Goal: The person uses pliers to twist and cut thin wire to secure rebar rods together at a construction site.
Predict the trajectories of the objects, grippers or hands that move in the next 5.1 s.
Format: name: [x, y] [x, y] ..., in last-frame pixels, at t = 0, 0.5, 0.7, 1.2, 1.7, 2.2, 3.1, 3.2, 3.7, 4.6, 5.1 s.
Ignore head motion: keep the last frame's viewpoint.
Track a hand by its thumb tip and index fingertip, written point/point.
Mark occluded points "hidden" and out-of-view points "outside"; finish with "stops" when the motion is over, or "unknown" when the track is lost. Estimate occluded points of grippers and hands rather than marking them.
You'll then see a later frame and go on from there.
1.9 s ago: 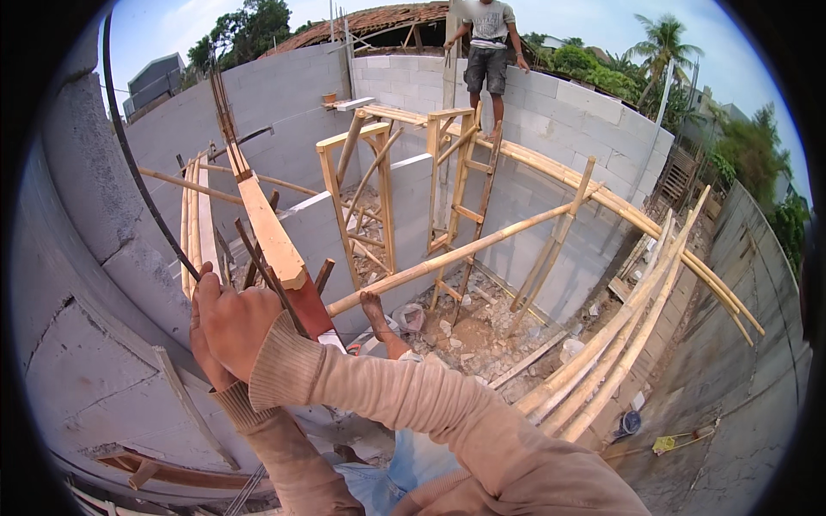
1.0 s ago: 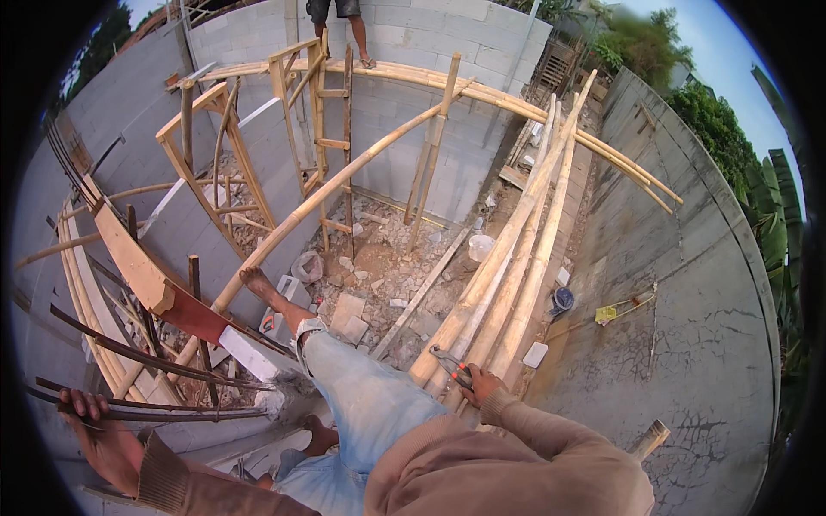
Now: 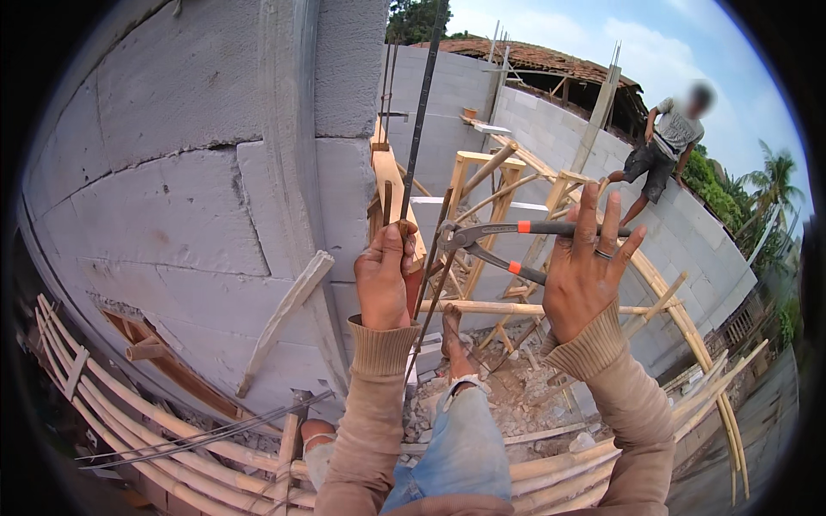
pliers with orange-banded handles: [506, 245] [480, 246] [484, 248] [482, 274] [482, 278] [484, 274] [482, 282] [482, 280] [485, 264] [488, 254] [486, 247]
right hand: [567, 247]/[572, 214] [543, 234]/[548, 214] [551, 253]/[554, 238] [539, 319]/[537, 291] [523, 344]/[529, 279] [517, 341]/[524, 329] [497, 339]/[501, 323] [501, 347]/[502, 319] [521, 303]/[528, 276] [523, 281]/[529, 256] [527, 274]/[520, 232]

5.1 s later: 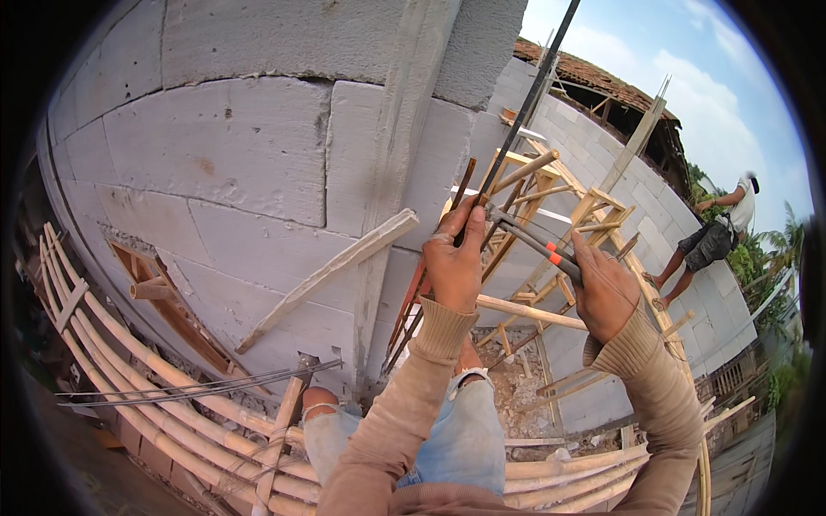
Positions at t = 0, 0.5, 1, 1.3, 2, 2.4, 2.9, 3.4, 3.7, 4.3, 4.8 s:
pliers with orange-banded handles: [542, 245] [505, 226] [542, 411] [523, 508] hidden hidden hidden hidden hidden hidden hidden
thin tie wire: hidden hidden hidden hidden [299, 456] [303, 447] [320, 448] [332, 432] [335, 434] [337, 432] [339, 441]
left hand: [478, 211]/[473, 202] [547, 266]/[568, 233] [511, 383]/[535, 349] [337, 440]/[344, 422] [308, 456]/[295, 451] [301, 445]/[296, 445] [322, 451]/[316, 447] [334, 437]/[328, 438] [334, 438]/[330, 439] [332, 439]/[331, 440] [339, 448]/[338, 447]
right hand: [573, 277]/[576, 237] [547, 275]/[564, 270] [538, 417]/[537, 421] [519, 511]/[524, 513] [525, 473]/[532, 470] [335, 442]/[334, 441] [320, 439]/[317, 441] [334, 425]/[335, 431] [337, 425]/[336, 432] [341, 421]/[343, 427] [340, 434]/[346, 441]

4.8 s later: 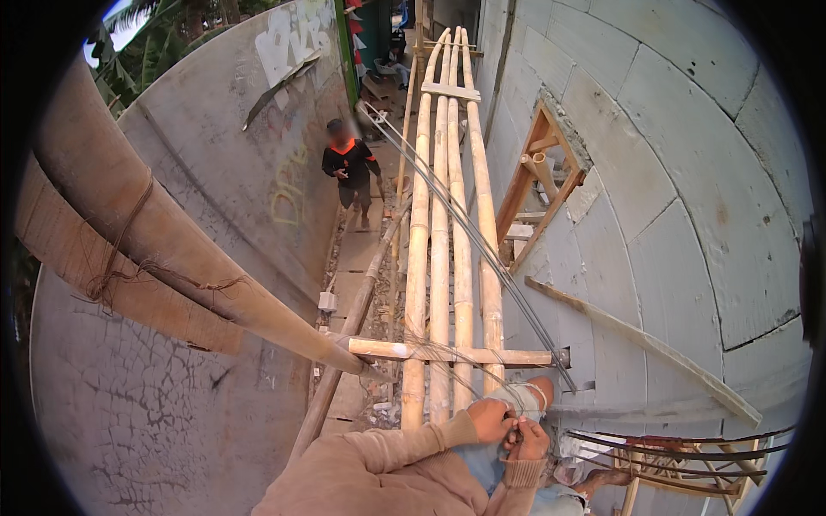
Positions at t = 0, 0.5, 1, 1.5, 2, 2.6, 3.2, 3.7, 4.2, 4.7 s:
thin tie wire: [518, 418] hidden hidden hidden hidden hidden hidden outside hidden hidden
left hand: [512, 420]/[510, 417] [501, 401]/[498, 397] [506, 416]/[505, 406] [520, 418]/[517, 411] [521, 407]/[515, 404] [503, 391]/[504, 393] [529, 418]/[524, 416] [546, 444]/[541, 441] [550, 468]/[545, 465] [555, 462]/[550, 458]
right hand: [525, 417]/[518, 423] [499, 397]/[492, 400] [515, 417]/[510, 415] [511, 415]/[512, 411] [496, 402]/[502, 393] [495, 403]/[499, 397] [513, 403]/[516, 402] outside unknown

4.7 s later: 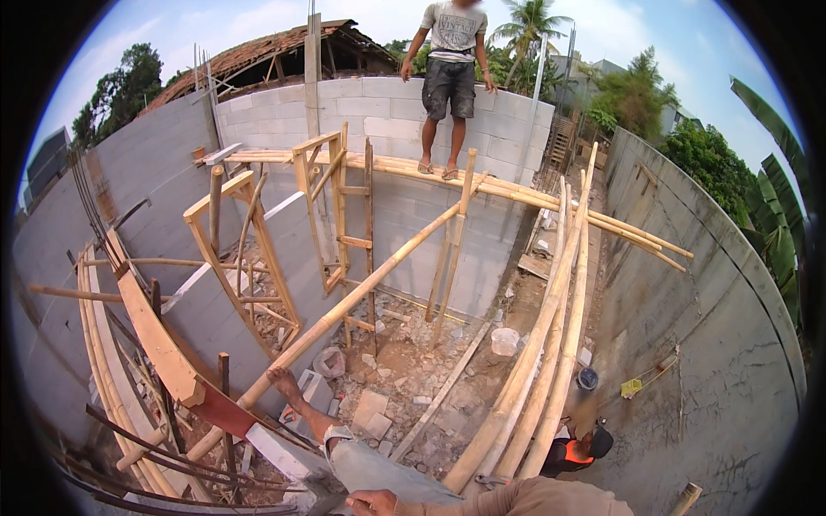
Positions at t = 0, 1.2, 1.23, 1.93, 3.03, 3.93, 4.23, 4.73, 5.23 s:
thin tie wire: hidden hidden hidden outside outside outside [328, 497] [341, 497] [346, 490]
right hand: [350, 501]/[346, 500] outside outside outside outside outside/[340, 512] [359, 477]/[359, 475] [345, 496]/[345, 494] [350, 492]/[349, 490]

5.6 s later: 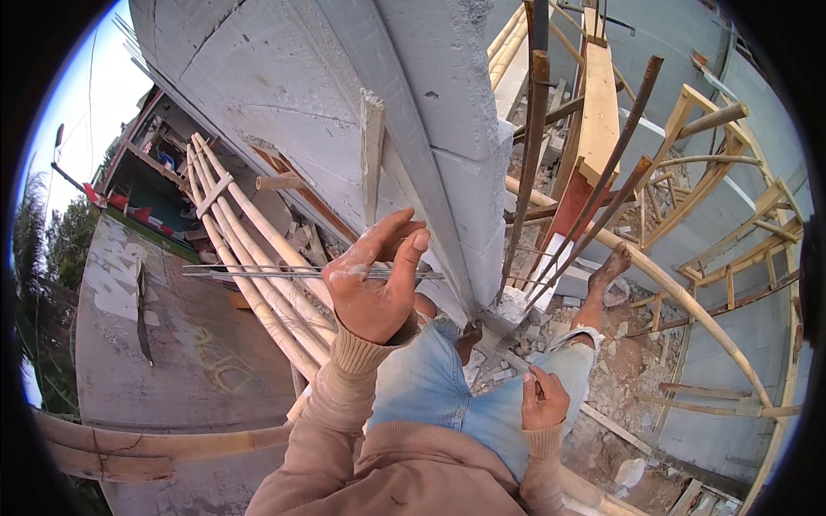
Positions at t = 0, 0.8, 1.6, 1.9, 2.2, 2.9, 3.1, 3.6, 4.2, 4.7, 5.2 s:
thin tie wire: [528, 368] hidden hidden hidden hidden hidden hidden hidden [618, 319] [581, 317] [559, 309]
long dark rebar rod: hidden [300, 278] [287, 252] [276, 253] [272, 265] [163, 146] [141, 102] [715, 196] [665, 67] [640, 29] [588, 61]
left hand: [411, 234]/[400, 217] [338, 270]/[339, 267] [333, 235]/[324, 251] [324, 247]/[311, 264] [327, 272]/[306, 286] [314, 270]/[269, 256] [236, 162]/[156, 175] unknown
right hand: [524, 377]/[529, 369] [441, 355]/[447, 349] [438, 350]/[440, 343] [430, 353]/[431, 350] [376, 329]/[387, 313] [466, 372]/[473, 376] [470, 370]/[487, 378] [512, 327]/[531, 335] [618, 328]/[615, 312] [584, 319]/[575, 331] [565, 311]/[559, 316]

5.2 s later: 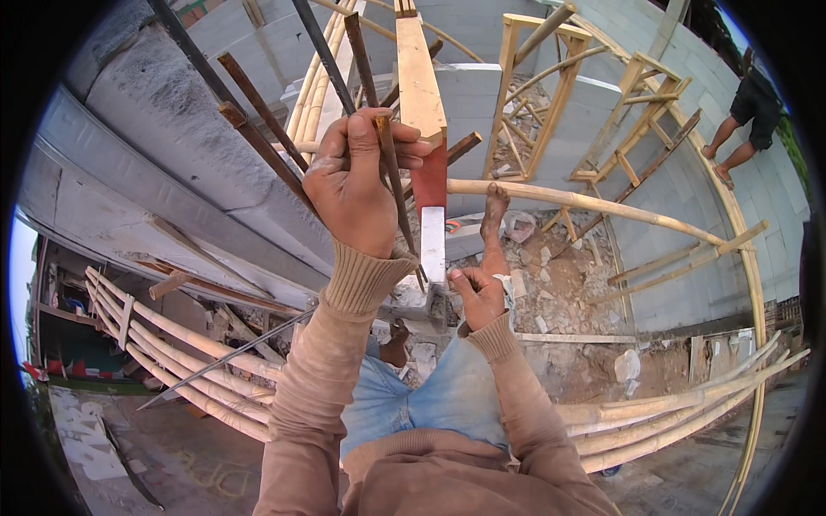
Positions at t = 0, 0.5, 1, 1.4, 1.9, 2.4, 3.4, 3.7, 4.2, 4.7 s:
thin tie wire: [447, 275] [421, 264] [424, 278] [422, 281] [420, 285] [420, 286] [423, 279] [419, 280] hidden hidden
long dark rebar rod: [325, 54] [367, 76] [376, 92] [367, 104] [360, 120] [358, 105] [358, 26] [342, 28] [368, 10] outside
left hand: [356, 114]/[387, 114] [377, 153]/[410, 154] [381, 186]/[411, 202] [378, 189]/[404, 201] [401, 204]/[416, 222] [402, 207]/[416, 226] [399, 202]/[416, 190] [376, 161]/[414, 152] [371, 153]/[413, 186] [373, 149]/[421, 147]
right hand: [453, 274]/[451, 280] [420, 271]/[418, 259] [416, 286]/[420, 276] [415, 286]/[419, 279] [415, 291]/[420, 280] [415, 289]/[421, 281] [415, 288]/[419, 281] [416, 287]/[423, 279] [455, 258]/[456, 250] [474, 133]/[459, 110]

